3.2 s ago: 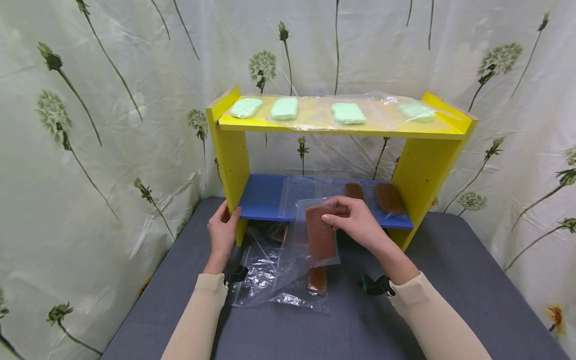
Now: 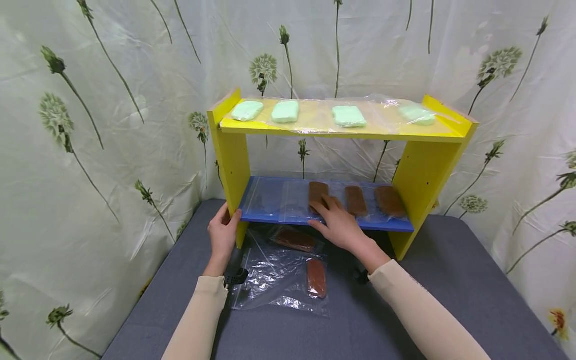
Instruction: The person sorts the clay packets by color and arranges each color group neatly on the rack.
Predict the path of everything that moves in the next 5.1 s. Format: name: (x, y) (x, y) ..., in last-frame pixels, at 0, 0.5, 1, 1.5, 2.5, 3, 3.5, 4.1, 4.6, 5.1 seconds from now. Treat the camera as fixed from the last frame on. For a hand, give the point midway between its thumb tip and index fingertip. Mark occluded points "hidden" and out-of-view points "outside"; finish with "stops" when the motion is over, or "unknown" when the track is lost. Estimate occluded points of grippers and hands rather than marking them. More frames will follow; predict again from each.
left hand: (233, 205) (233, 205) (232, 206) (233, 206) (233, 205) (233, 205) (232, 207) (235, 204) (224, 199) (271, 234)
right hand: (307, 214) (310, 213) (332, 211) (363, 212) (434, 202) (421, 211) (417, 216) stops

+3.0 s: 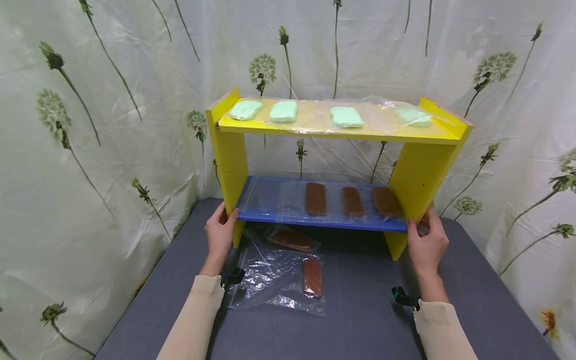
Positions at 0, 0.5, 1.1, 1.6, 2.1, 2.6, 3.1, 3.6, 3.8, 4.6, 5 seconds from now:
left hand: (230, 204) (229, 206) (232, 203) (222, 198) (268, 233) (310, 278) (315, 284) (322, 283) (320, 283) (319, 275) (316, 272)
right hand: (417, 212) (412, 217) (411, 218) stops

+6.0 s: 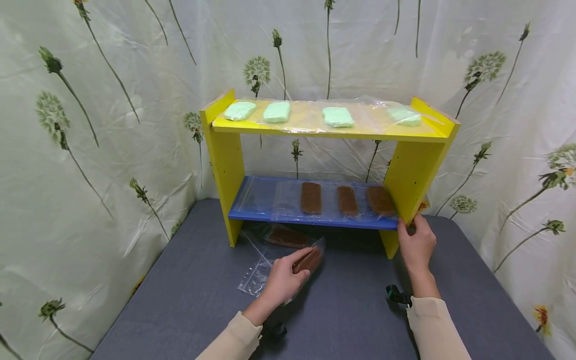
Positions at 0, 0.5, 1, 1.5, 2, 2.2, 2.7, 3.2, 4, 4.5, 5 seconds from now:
brown clay packet in clear bag: (308, 261) (309, 238) (292, 205) (265, 186) (258, 185) (254, 187) (251, 190) (251, 194) stops
left hand: (309, 260) (308, 239) (288, 206) (262, 184) (254, 183) (251, 184) (252, 193) (262, 200) (258, 208) (269, 225) (281, 245)

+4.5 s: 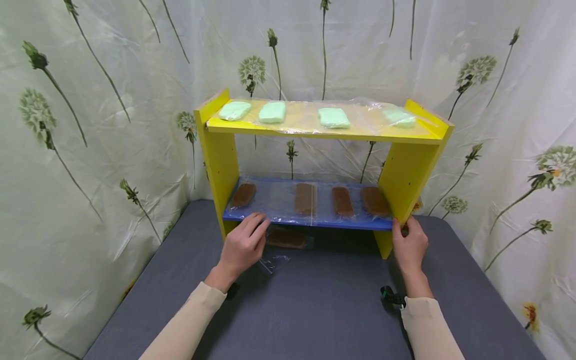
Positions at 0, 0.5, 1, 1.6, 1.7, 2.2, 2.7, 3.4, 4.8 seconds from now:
brown clay packet in clear bag: (286, 239) (286, 239) (289, 239) (290, 238) (289, 239) (287, 246) (289, 257) (297, 248) (276, 179)
left hand: (265, 226) (276, 246) (283, 237) (281, 240) (281, 242) (281, 251) (283, 260) (292, 251) (274, 179)

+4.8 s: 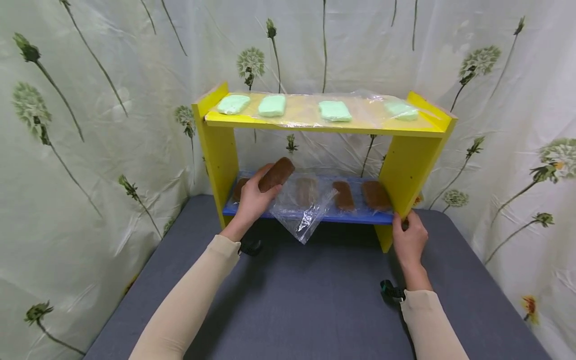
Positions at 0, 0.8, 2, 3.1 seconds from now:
brown clay packet in clear bag: (276, 175) (271, 184) stops
left hand: (274, 174) (272, 183) stops

